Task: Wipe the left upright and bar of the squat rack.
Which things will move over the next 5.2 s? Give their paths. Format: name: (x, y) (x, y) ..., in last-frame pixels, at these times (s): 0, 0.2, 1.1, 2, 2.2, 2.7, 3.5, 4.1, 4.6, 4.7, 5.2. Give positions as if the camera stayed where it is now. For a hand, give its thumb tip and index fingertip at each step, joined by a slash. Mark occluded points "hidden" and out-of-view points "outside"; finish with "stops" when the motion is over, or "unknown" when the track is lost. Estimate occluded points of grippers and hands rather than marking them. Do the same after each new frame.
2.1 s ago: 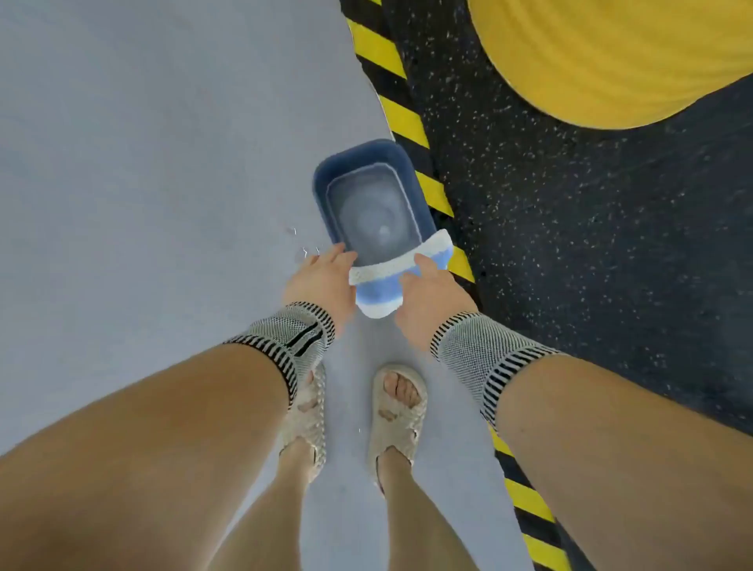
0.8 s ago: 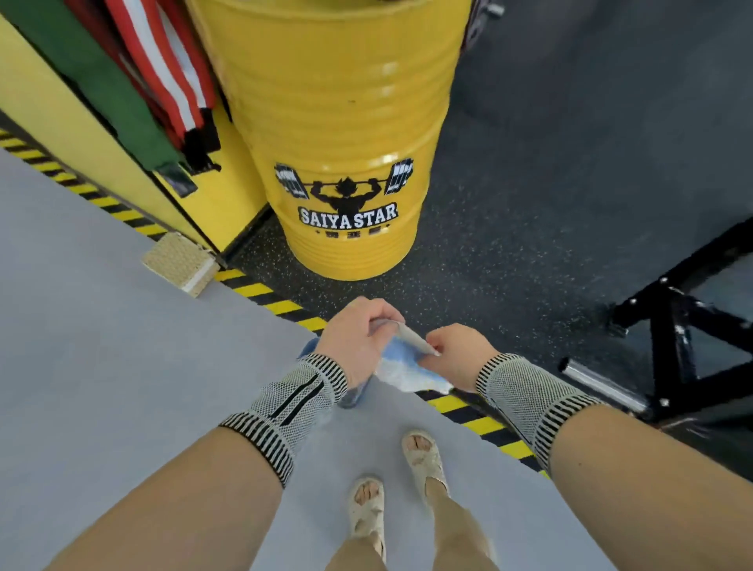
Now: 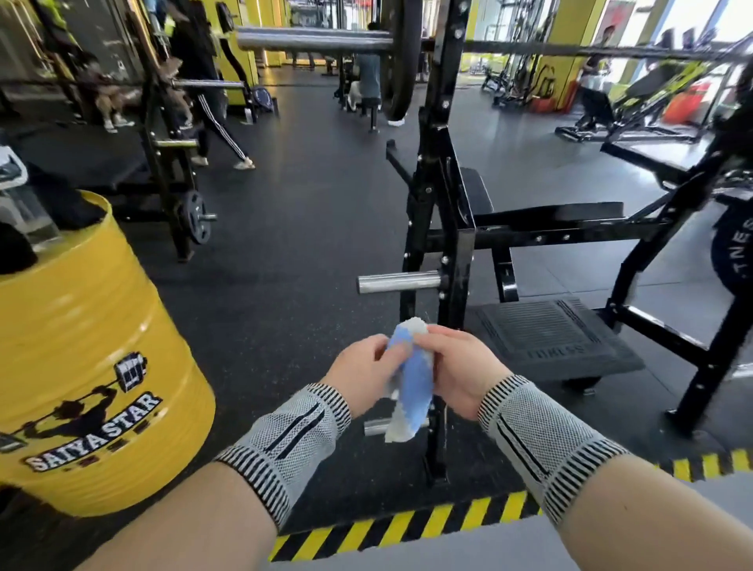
blue and white towel: (411, 377) (508, 340) (520, 133) (508, 21) outside outside outside outside outside outside (457, 25)
left hand: (405, 343)/(394, 368) (510, 312)/(498, 317) (510, 122)/(510, 118) outside/(495, 0) outside outside outside outside outside outside outside
right hand: (410, 342)/(395, 342) (503, 312)/(487, 307) (503, 95)/(503, 108) outside outside outside outside outside outside outside (463, 12)/(452, 14)

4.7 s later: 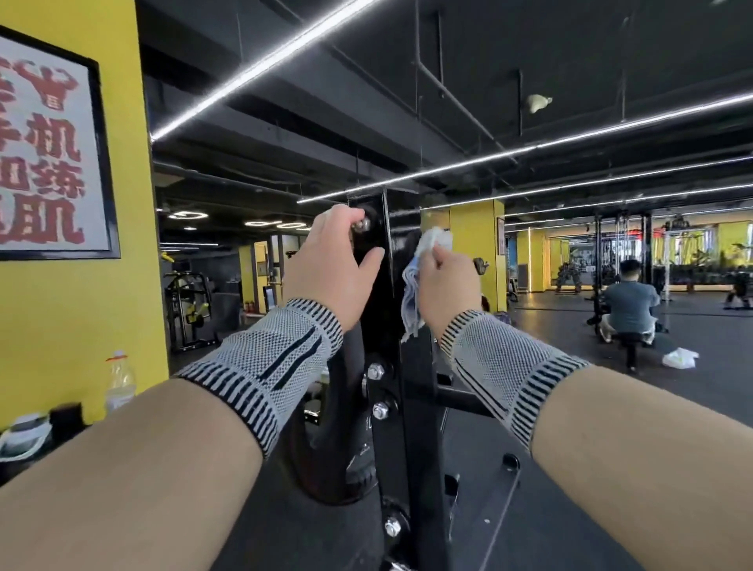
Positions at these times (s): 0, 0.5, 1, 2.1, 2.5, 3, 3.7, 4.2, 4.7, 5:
blue and white towel: (418, 277) (422, 379) (369, 279) (361, 337) (365, 388) (383, 397) (380, 423) (428, 409) (437, 403) (430, 372)
left hand: (377, 240)/(358, 205) (375, 260)/(357, 204) (337, 310)/(354, 286) (355, 408)/(374, 381) (363, 422)/(383, 384) (361, 414)/(377, 395) (358, 466)/(379, 456) (401, 428)/(388, 412) (407, 434)/(387, 443) (407, 434)/(386, 449)
right hand: (429, 250)/(416, 265) (425, 363)/(420, 358) (389, 316)/(367, 281) (391, 360)/(387, 351) (390, 418)/(392, 403) (408, 422)/(400, 400) (397, 450)/(394, 428) (440, 413)/(435, 399) (434, 429)/(425, 419) (437, 389)/(415, 387)

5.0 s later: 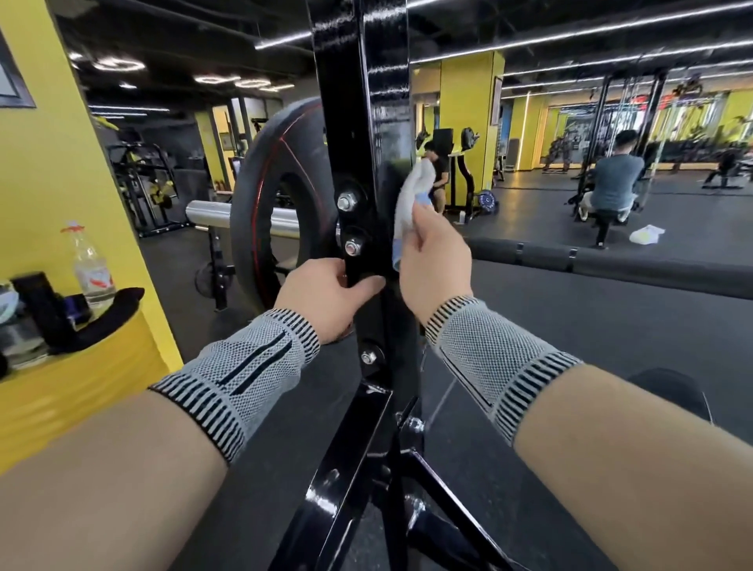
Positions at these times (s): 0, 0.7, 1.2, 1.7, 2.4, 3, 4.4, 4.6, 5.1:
blue and white towel: (411, 206) (382, 333) (362, 334) (411, 323) (416, 345) (407, 402) (404, 421) (412, 409) (417, 397)
left hand: (383, 273)/(362, 289) (348, 292)/(353, 325) (323, 320)/(346, 342) (387, 342)/(364, 332) (398, 348)/(374, 351) (398, 350)/(378, 352) (384, 409)/(352, 431) (385, 409)/(354, 431) (386, 408)/(361, 427)
right hand: (417, 225)/(393, 224) (390, 344)/(384, 325) (384, 356)/(379, 346) (421, 325)/(418, 311) (429, 335)/(428, 325) (410, 389)/(404, 387) (410, 409)/(407, 409) (418, 406)/(414, 399) (423, 390)/(421, 386)

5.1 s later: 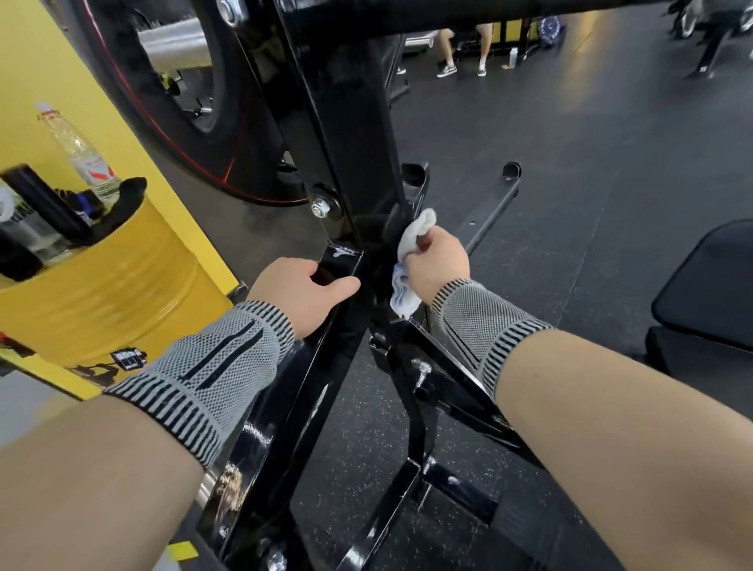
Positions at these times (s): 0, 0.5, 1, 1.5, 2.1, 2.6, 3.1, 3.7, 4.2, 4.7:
blue and white towel: (408, 261) (400, 320) (417, 310) (421, 299) (423, 295) (418, 327) (406, 345) (400, 363) (429, 306) (437, 296)
left hand: (357, 273)/(327, 294) (355, 313)/(357, 280) (397, 322)/(413, 279) (392, 335)/(416, 282) (393, 338)/(417, 283) (387, 338)/(416, 287) (386, 344)/(419, 295) (380, 342)/(419, 296) (388, 343)/(417, 295) (394, 352)/(412, 306)
right hand: (415, 253)/(414, 249) (408, 323)/(406, 321) (410, 311)/(411, 302) (419, 299)/(413, 290) (416, 308)/(415, 308) (410, 349)/(399, 346) (405, 356)/(401, 352) (414, 361)/(400, 364) (427, 319)/(424, 324) (461, 277)/(454, 288)

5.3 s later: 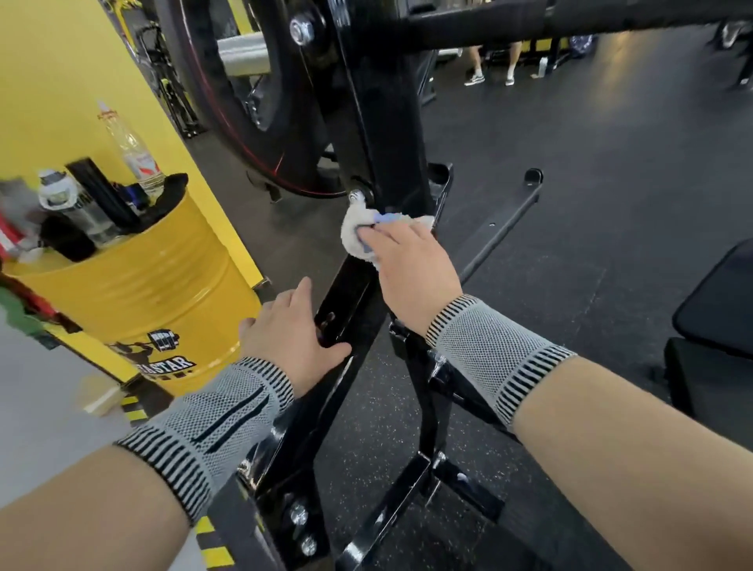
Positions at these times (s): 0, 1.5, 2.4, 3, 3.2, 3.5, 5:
blue and white towel: (371, 230) (331, 287) (280, 374) (342, 266) (281, 355) (267, 386) (241, 472)
left hand: (351, 337)/(305, 270) (342, 362)/(316, 346) (265, 384)/(285, 382) (252, 385)/(282, 358) (253, 387)/(280, 362) (246, 390)/(271, 369) (205, 458)/(237, 428)
right hand: (385, 259)/(360, 230) (348, 320)/(333, 277) (302, 409)/(263, 378) (344, 327)/(343, 304) (316, 379)/(270, 358) (279, 422)/(260, 403) (270, 488)/(254, 485)

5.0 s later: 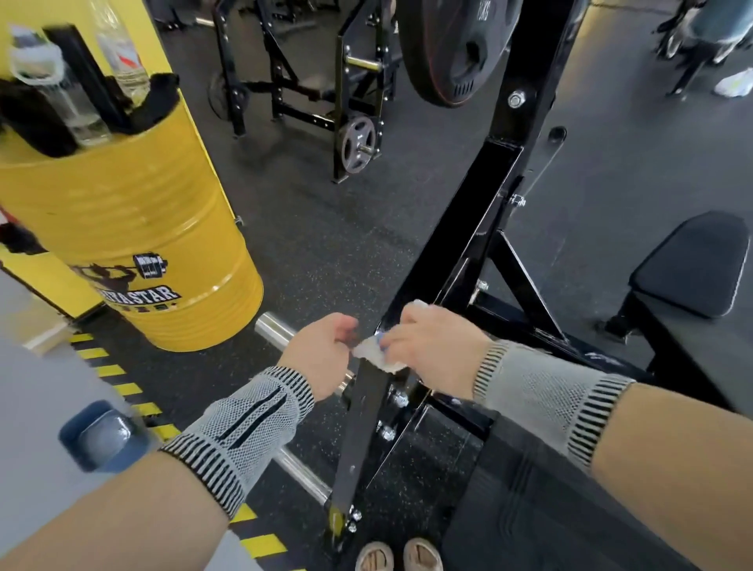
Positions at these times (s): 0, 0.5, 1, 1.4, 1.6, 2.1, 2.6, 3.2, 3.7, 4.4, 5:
blue and white towel: (379, 350) (416, 265) (420, 287) (450, 250) (408, 275) (387, 343) (425, 286) (461, 271) (458, 270) (492, 212) (508, 190)
left hand: (335, 340)/(354, 318) (335, 345)/(352, 319) (386, 309)/(402, 271) (384, 298)/(390, 264) (361, 310)/(369, 276) (349, 322)/(362, 285) (393, 300)/(399, 264) (436, 262)/(456, 219) (431, 262)/(455, 216) (431, 266)/(452, 222) (430, 265)/(451, 221)
right hand: (413, 362)/(391, 361) (444, 288)/(406, 262) (443, 328)/(420, 300) (464, 227)/(453, 208) (421, 296)/(398, 266) (410, 356)/(375, 349) (463, 311)/(440, 292) (476, 261)/(475, 248) (451, 278)/(454, 265) (502, 209)/(495, 196) (508, 194)/(507, 184)

